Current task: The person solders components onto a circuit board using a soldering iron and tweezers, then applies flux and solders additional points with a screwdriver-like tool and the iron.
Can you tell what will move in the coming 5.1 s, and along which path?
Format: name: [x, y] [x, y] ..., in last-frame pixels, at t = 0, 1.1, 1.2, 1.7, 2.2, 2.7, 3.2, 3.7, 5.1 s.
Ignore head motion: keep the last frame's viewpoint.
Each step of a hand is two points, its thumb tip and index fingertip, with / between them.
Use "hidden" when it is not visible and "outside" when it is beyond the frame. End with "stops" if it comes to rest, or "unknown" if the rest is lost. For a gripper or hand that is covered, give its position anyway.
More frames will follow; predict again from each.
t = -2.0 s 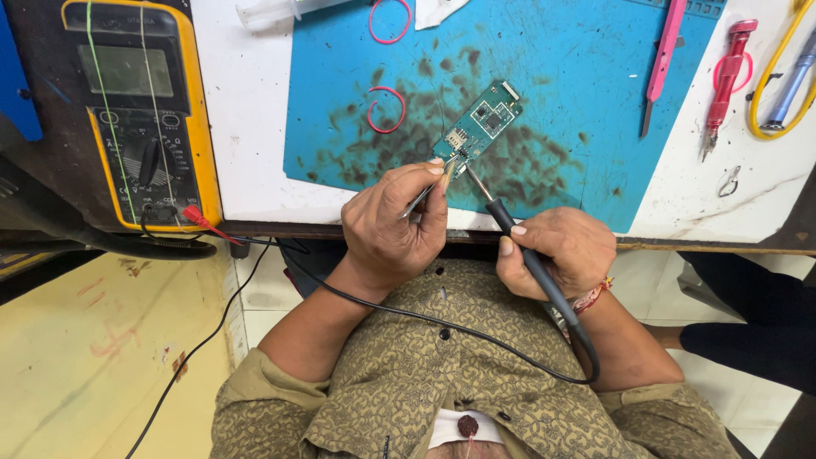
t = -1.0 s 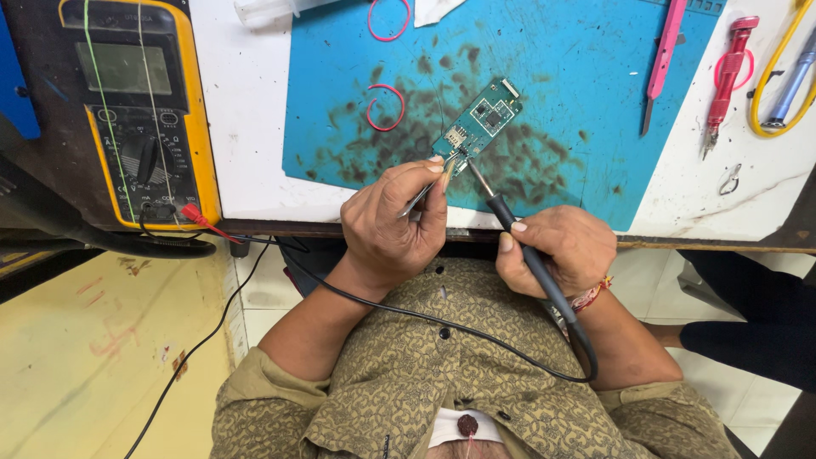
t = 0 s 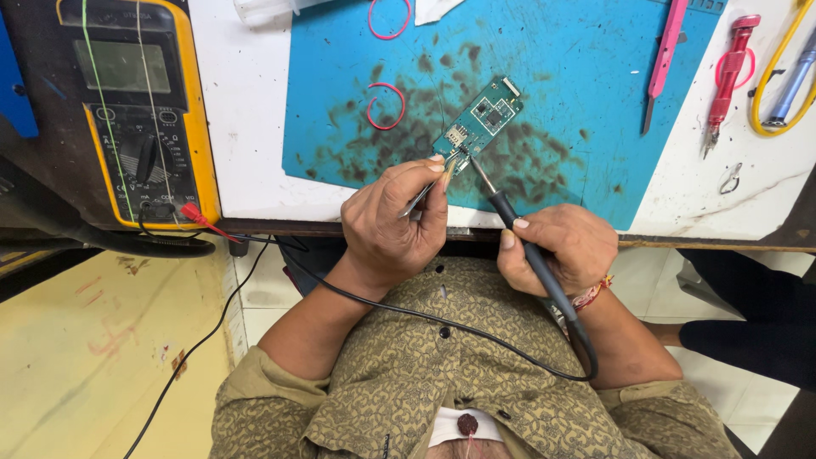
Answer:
soldering iron with dark grey handle: [529, 251] [529, 251] [529, 250] [538, 248] [522, 166] [529, 181] [530, 245] [517, 244] [516, 244]
metal tweezers: [427, 187] [427, 187] [427, 187] [429, 187] [418, 194] [417, 193] [407, 172] [414, 172] [393, 170]
left hand: [444, 177]/[429, 164] [444, 176]/[429, 163] [444, 175]/[429, 163] [444, 177]/[430, 165] [434, 176]/[421, 168] [433, 178]/[420, 169] [427, 166]/[413, 155] [433, 166]/[416, 153] [416, 160]/[401, 152]
right hand: [509, 223]/[524, 225] [508, 224]/[522, 224] [509, 223]/[522, 225] [515, 221]/[532, 219] [506, 161]/[497, 109] [504, 159]/[506, 123] [502, 212]/[517, 200] [484, 210]/[496, 202] [486, 209]/[497, 204]

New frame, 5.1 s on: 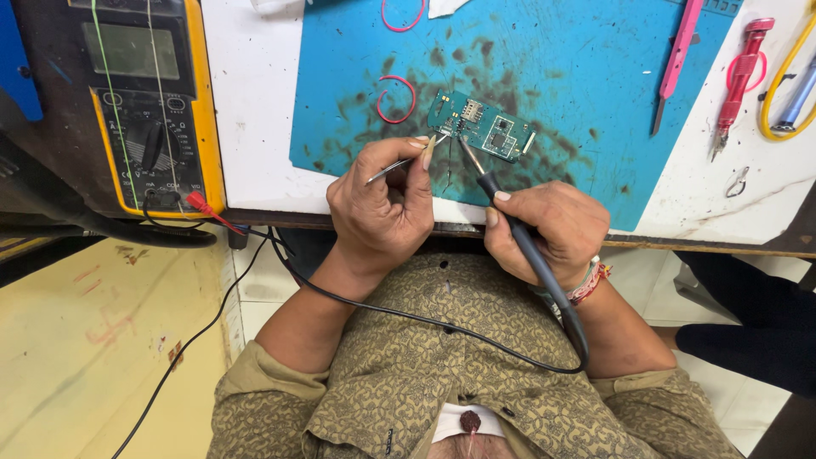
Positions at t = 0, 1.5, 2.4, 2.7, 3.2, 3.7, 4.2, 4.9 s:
soldering iron with dark grey handle: [523, 240] [547, 248] [541, 253] [526, 255] [524, 252] stops
metal tweezers: [405, 161] [323, 84] stops
left hand: [425, 153]/[411, 145] [418, 160]/[437, 93] [451, 171]/[430, 129] stops
right hand: [493, 204]/[505, 199] [524, 210]/[540, 196] [510, 208]/[526, 202] [498, 214]/[513, 210] stops

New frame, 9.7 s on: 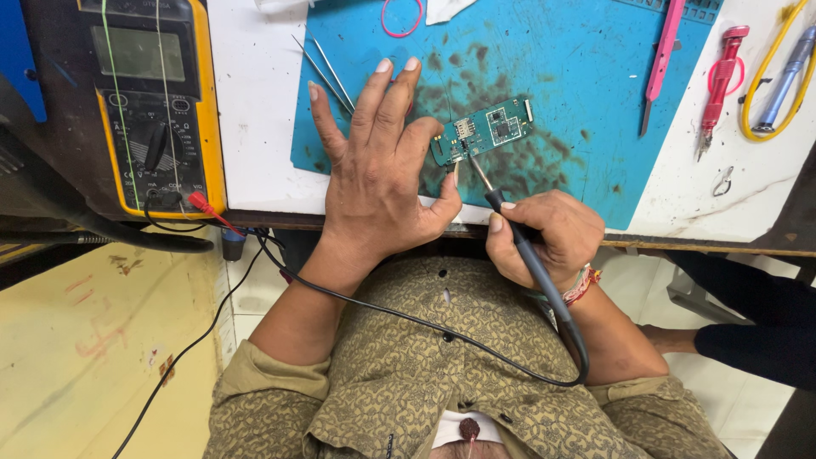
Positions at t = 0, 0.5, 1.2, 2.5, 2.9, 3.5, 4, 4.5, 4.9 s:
right hand: [498, 210]/[512, 207] [495, 211]/[507, 209] [495, 215]/[506, 212] [489, 218]/[502, 216] stops

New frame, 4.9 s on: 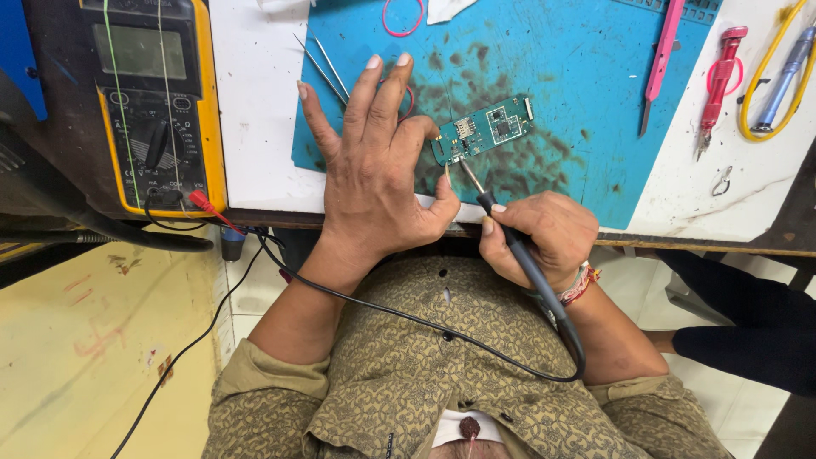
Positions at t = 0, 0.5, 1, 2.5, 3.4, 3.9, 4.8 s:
soldering iron with dark grey handle: [518, 249] [517, 247] [517, 246] [529, 251] [582, 266] [543, 257] [538, 256]
right hand: [487, 215]/[500, 211] [490, 213]/[501, 209] [488, 213]/[500, 210] [505, 212]/[519, 208] [542, 212]/[549, 198] [507, 210]/[524, 205] [502, 210]/[516, 205]

